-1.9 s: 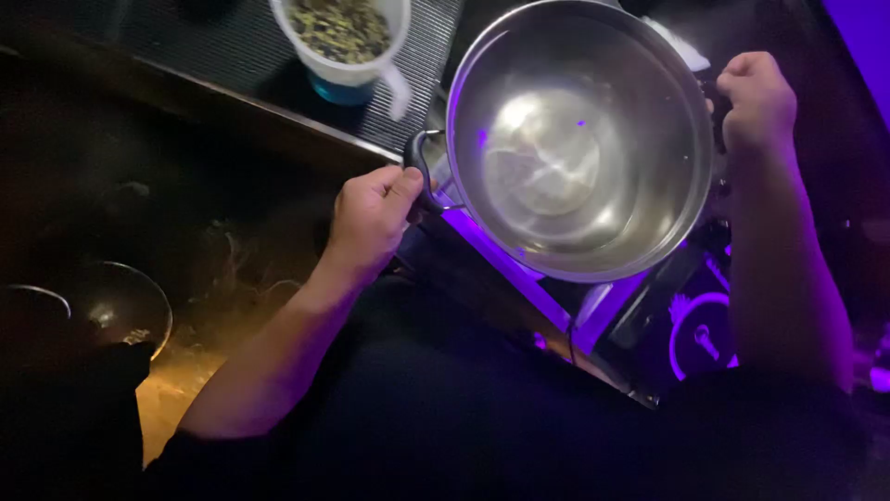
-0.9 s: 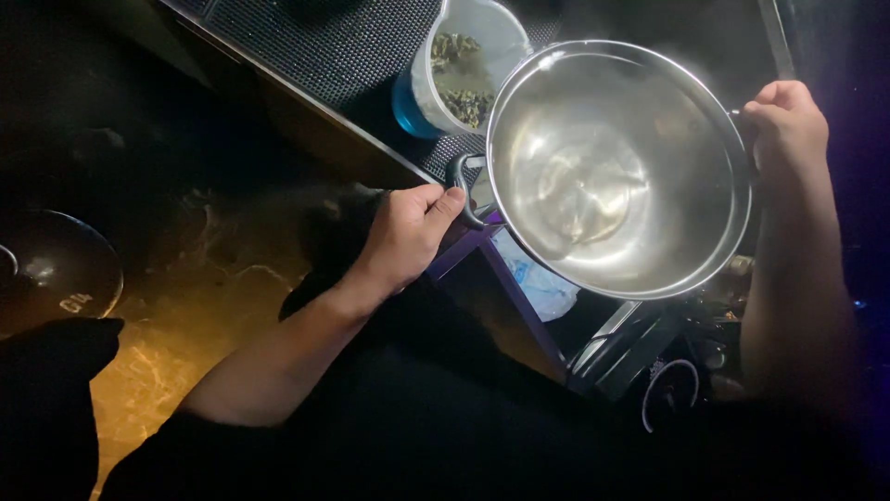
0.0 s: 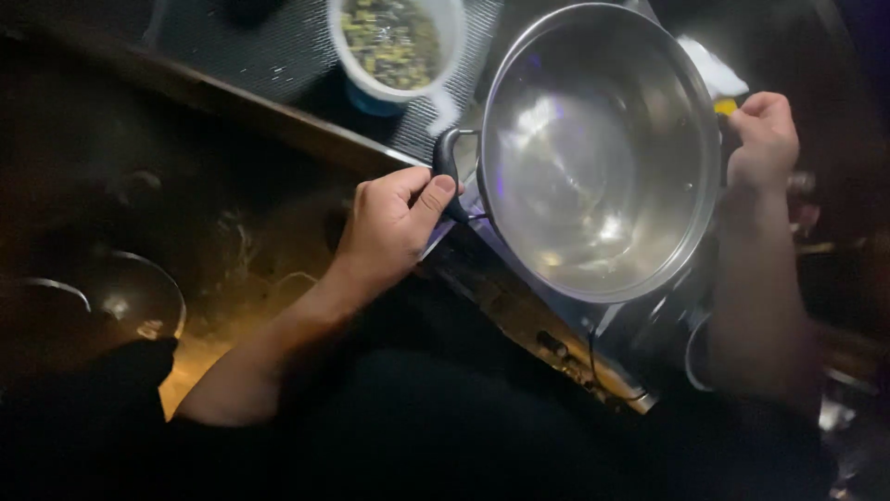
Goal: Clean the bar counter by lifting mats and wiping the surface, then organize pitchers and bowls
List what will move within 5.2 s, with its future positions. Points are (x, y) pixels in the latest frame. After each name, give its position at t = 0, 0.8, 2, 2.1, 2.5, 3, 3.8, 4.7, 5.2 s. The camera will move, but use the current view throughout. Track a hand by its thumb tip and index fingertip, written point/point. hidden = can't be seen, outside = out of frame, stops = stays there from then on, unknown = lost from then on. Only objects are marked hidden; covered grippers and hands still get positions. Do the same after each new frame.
stainless steel pot with black handles: (601, 153) (764, 350) (785, 364) (785, 364) hidden hidden hidden hidden hidden
plastic pitcher with tea leaves: (396, 39) (396, 39) (396, 39) (396, 39) (397, 0) outside outside stops
left hand: (452, 180)/(419, 217) (725, 282)/(699, 300) (484, 279)/(502, 263) (448, 260)/(458, 246) (222, 192)/(229, 179) (162, 128)/(170, 118) (68, 30)/(77, 21) outside outside
right hand: (732, 124)/(747, 115) (802, 387)/(825, 390) (523, 276)/(525, 247) (482, 194)/(498, 164) (421, 89)/(434, 101) outside outside outside outside

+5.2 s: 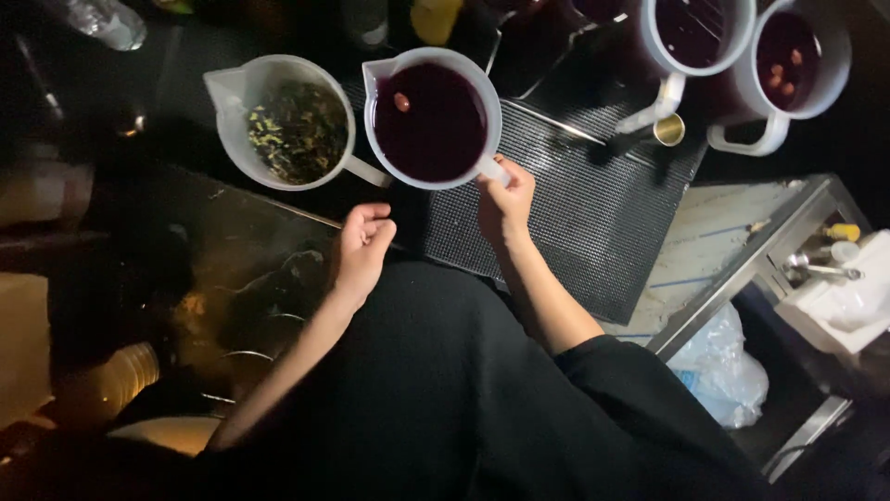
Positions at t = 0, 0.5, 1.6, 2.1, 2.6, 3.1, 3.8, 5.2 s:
plastic pitcher of purple drink: (432, 118) (400, 59) stops
glass carafe of purple drink: (535, 31) (535, 31) (512, 19) (558, 71) (524, 189) (315, 249) (108, 109) (105, 10)
left hand: (391, 223)/(385, 211) (376, 237)/(374, 231) (378, 240)/(377, 230) (384, 242)/(386, 235) (382, 215)/(377, 193) (303, 271)/(265, 225) (167, 155)/(71, 100) (182, 49)/(123, 21)
right hand: (470, 178)/(486, 185) (439, 132)/(454, 140) (469, 34)/outside (502, 97)/(578, 52) (482, 217)/(560, 155) (286, 314)/(305, 203) (272, 243)/(298, 147) (509, 92)/(562, 84)

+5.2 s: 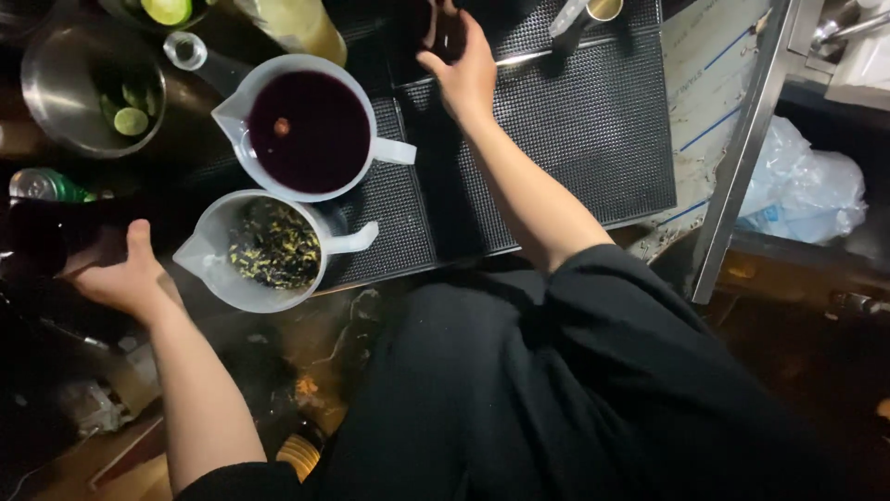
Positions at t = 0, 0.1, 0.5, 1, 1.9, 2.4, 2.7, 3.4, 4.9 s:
small brass jigger: (602, 8) (602, 8) outside hidden hidden hidden hidden hidden hidden
black rubber bar mat: (535, 146) (535, 146) (535, 146) (539, 131) (530, 145) (533, 145) (531, 145) (544, 140) (552, 138)
left hand: (138, 223)/(82, 237) (140, 222)/(72, 238) (224, 315)/(210, 329) (427, 252)/(424, 262) (446, 218)/(434, 216) (433, 211)/(424, 209) (437, 193)/(427, 188) (467, 193)/(460, 176) (471, 190)/(477, 188)
right hand: (419, 56)/(464, 9) (481, 60)/(495, 36) (559, 12)/outside (665, 156)/(665, 155) (659, 208)/(660, 205) (655, 204)/(667, 198) (657, 194)/(666, 193) (674, 193)/(690, 178) (691, 132)/(684, 126)

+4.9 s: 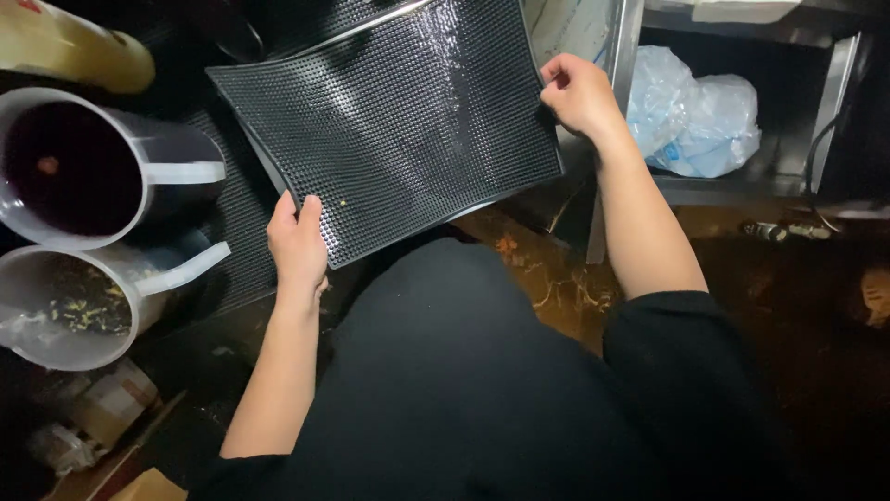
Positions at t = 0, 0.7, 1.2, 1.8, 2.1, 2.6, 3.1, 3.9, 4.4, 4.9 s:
black rubber bar mat: (396, 125) (400, 126) (399, 124) (403, 125) (406, 123) (399, 127) (400, 159) (392, 163) (390, 148) (380, 138)
left hand: (310, 198)/(321, 195) (293, 193)/(288, 165) (297, 192)/(287, 165) (295, 191)/(280, 162) (299, 191)/(290, 161) (301, 188)/(283, 162) (299, 183)/(275, 157) (296, 172)/(265, 149) (301, 189)/(273, 163) (291, 190)/(269, 165)
right hand: (555, 92)/(546, 87) (533, 85)/(527, 65) (534, 81)/(527, 60) (540, 80)/(537, 57) (539, 81)/(534, 56) (531, 82)/(529, 55) unknown

